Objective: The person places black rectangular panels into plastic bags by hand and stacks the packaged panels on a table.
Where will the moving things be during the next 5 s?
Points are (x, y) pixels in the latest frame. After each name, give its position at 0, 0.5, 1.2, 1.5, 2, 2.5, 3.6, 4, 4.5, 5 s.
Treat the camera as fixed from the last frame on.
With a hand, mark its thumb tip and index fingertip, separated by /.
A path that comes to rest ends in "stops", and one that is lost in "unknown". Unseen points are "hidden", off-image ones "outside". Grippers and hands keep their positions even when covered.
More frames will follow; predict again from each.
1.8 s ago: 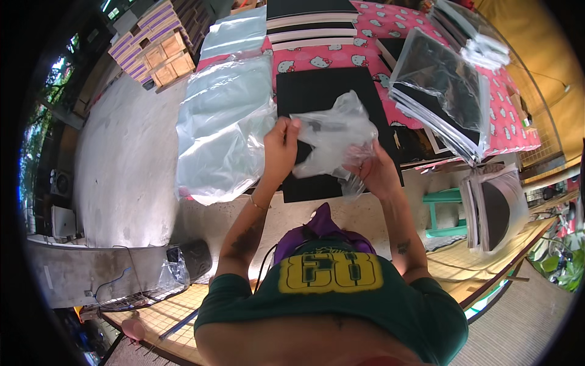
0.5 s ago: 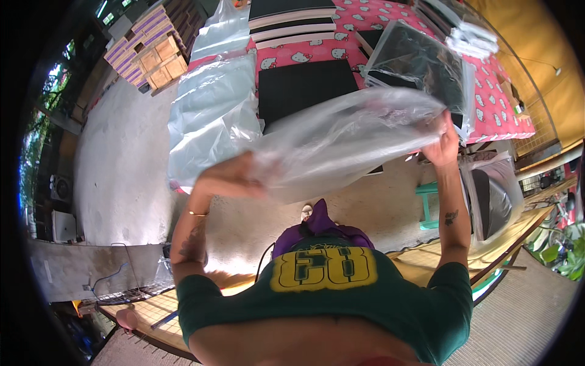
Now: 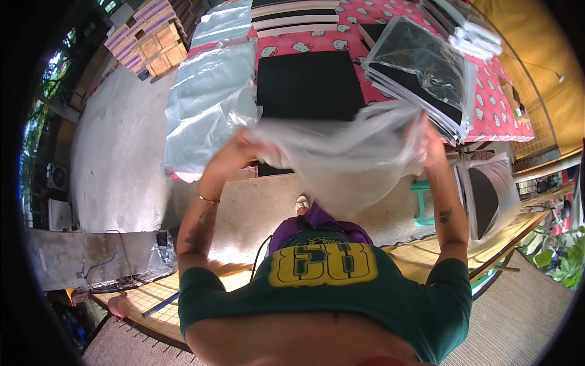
clear plastic bag: (343, 156) (290, 187) (311, 185) (318, 176) (304, 126) outside (308, 29) (378, 42) (438, 58) (422, 61)
black and white rectangular panel: (309, 102) (309, 102) (309, 102) (309, 102) (307, 120) (306, 26) (307, 33) (375, 46) (436, 60) (422, 62)
left hand: (263, 142)/(270, 143) (219, 145)/(233, 141) (230, 183)/(241, 170) (261, 184)/(255, 168) (210, 136)/(221, 122) (218, 35)/(223, 30) (250, 100)/(251, 97) (300, 73)/(301, 70) (381, 63)/(377, 55) (353, 73)/(350, 62)
right hand: (425, 127)/(414, 130) (393, 176)/(376, 177) (382, 194)/(373, 181) (380, 173)/(382, 153) (431, 133)/(410, 109) (402, 31)/(396, 24) (366, 98)/(363, 102) (426, 85)/(424, 93) (452, 114)/(466, 107) (409, 94)/(415, 83)

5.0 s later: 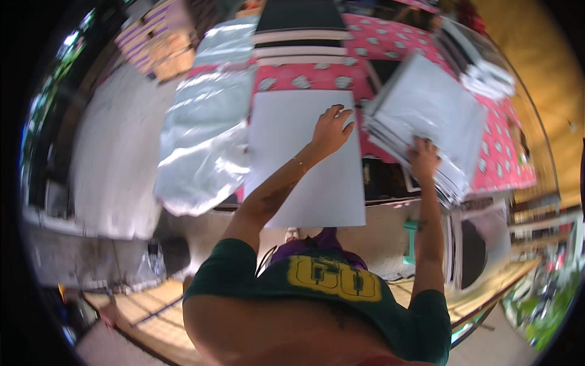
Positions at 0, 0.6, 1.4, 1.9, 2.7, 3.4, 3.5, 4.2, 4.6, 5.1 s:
clear plastic bag: hidden (205, 153) (284, 106) (297, 162) (308, 159) (302, 191) (320, 193) (341, 187) (316, 184) (281, 185)
clear plastic bag: hidden hidden hidden hidden (158, 147) (203, 118) (207, 101) (214, 129) (182, 201) (182, 201)
left hand: (349, 125)/(347, 112) (212, 166)/(211, 165) (205, 156)/(195, 143) (256, 141)/(256, 147) (196, 148)/(195, 147) (179, 93)/(179, 88) (151, 87)/(150, 79) (220, 115)/(221, 104) (284, 158)/(285, 161) (132, 150)/(133, 153)
right hand: (409, 149)/(416, 136) (233, 182)/(242, 169) (381, 101)/(367, 91) (342, 166)/(335, 156) (399, 171)/(401, 169) (399, 173)/(408, 167) (404, 177)/(413, 173) (394, 229)/(384, 223) (358, 199)/(352, 184) (456, 207)/(445, 196)

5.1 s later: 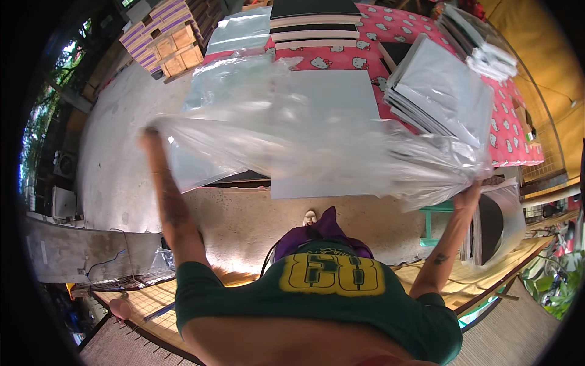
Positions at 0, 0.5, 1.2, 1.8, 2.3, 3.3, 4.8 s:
clear plastic bag: (320, 146) (371, 143) (350, 181) (336, 169) (374, 192) (336, 201) (352, 81)
black and white rectangular panel: (327, 131) (327, 131) (327, 131) (327, 131) (327, 131) (327, 131) (352, 81)
left hand: (161, 123)/(162, 127) (321, 146)/(326, 142) (323, 162)/(324, 117) (253, 159)/(258, 146) (274, 171)/(289, 177) (272, 196)/(270, 183) (283, 155)/(280, 157)
right hand: (479, 174)/(468, 166) (364, 157)/(358, 155) (376, 188)/(364, 181) (424, 177)/(422, 178) (448, 152)/(432, 145) (396, 201)/(399, 183) (399, 179)/(399, 177)

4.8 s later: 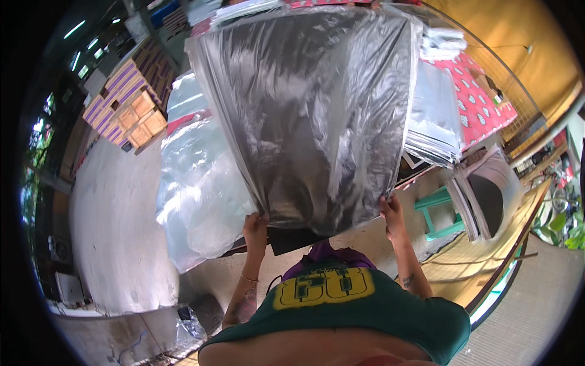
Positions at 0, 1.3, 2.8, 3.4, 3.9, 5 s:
clear plastic bag: (311, 119) (415, 101) stops
black and white rectangular panel: (311, 119) (415, 101) stops
clear plastic bag: (206, 197) (218, 176) (341, 208) (324, 255) (330, 241) (293, 86)
black and white rectangular panel: (292, 240) (292, 240) (292, 240) (292, 240) (292, 240) (293, 87)
left hand: (267, 215)/(265, 217) (239, 159)/(228, 151) (241, 211)/(252, 210) (248, 243)/(253, 240) (274, 262)/(265, 245) (245, 159)/(247, 158)
right hand: (386, 197)/(385, 195) (364, 170)/(366, 155) (414, 159)/(399, 162) (406, 238)/(393, 241) (383, 217)/(382, 198) (363, 146)/(360, 144)

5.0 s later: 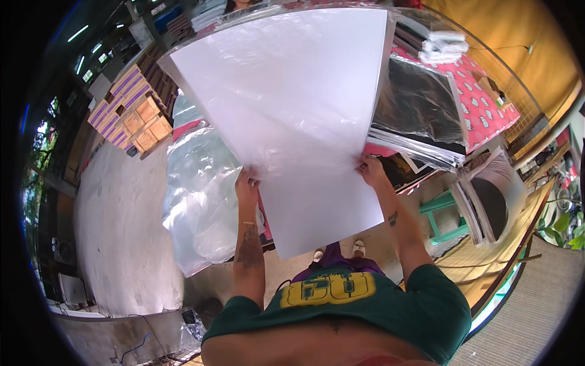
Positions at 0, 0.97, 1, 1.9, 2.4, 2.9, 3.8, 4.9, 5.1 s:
clear plastic bag: (288, 96) (402, 103) stops
black and white rectangular panel: (288, 96) (404, 103) stops
clear plastic bag: hidden hidden hidden (210, 238) (286, 221) (336, 245) (378, 250) (330, 263) (337, 265)
left hand: (244, 170)/(246, 169) (353, 117)/(354, 120) (352, 118)/(353, 121) (231, 180)/(234, 185) (309, 197)/(306, 195) (265, 230)/(257, 213) (322, 277)/(312, 265) (258, 257)/(265, 259) (258, 273)/(261, 264)
right hand: (360, 151)/(357, 150) (442, 152)/(453, 133) (441, 150)/(451, 133) (275, 193)/(269, 188) (337, 198)/(329, 194) (387, 203)/(377, 184) (427, 176)/(411, 176) (397, 236)/(383, 231) (397, 241)/(384, 232)

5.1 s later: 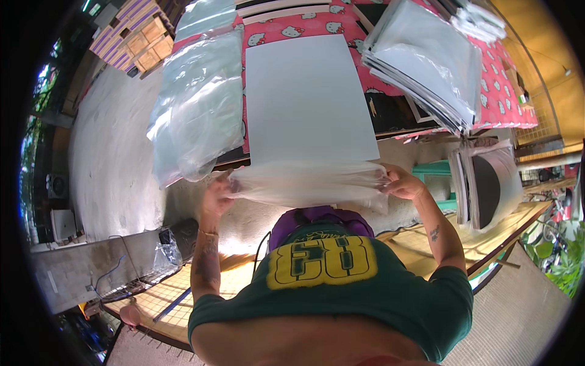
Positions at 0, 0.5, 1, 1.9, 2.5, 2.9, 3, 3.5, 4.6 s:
clear plastic bag: (309, 185) (317, 180) (293, 65) (310, 0) (436, 45) (427, 50) (424, 54) stops
black and white rectangular panel: (307, 99) (307, 99) (294, 55) outside (436, 46) (427, 50) (424, 53) stops
clear plastic bag: hidden hidden hidden hidden hidden hidden hidden (201, 124) (316, 141)
left hand: (229, 182)/(235, 174) (256, 183)/(250, 167) (133, 99)/(141, 77) (258, 53)/(258, 49) (388, 40)/(386, 33) (369, 59)/(364, 43) (323, 65)/(315, 49) (208, 108)/(210, 110) (282, 129)/(283, 116)
right hand: (384, 188)/(373, 174) (384, 166)/(385, 149) (464, 60)/(448, 34) (373, 66)/(378, 62) (476, 97)/(481, 91) (454, 114)/(469, 104) (454, 113)/(469, 103) (244, 129)/(241, 129) (349, 150)/(354, 141)

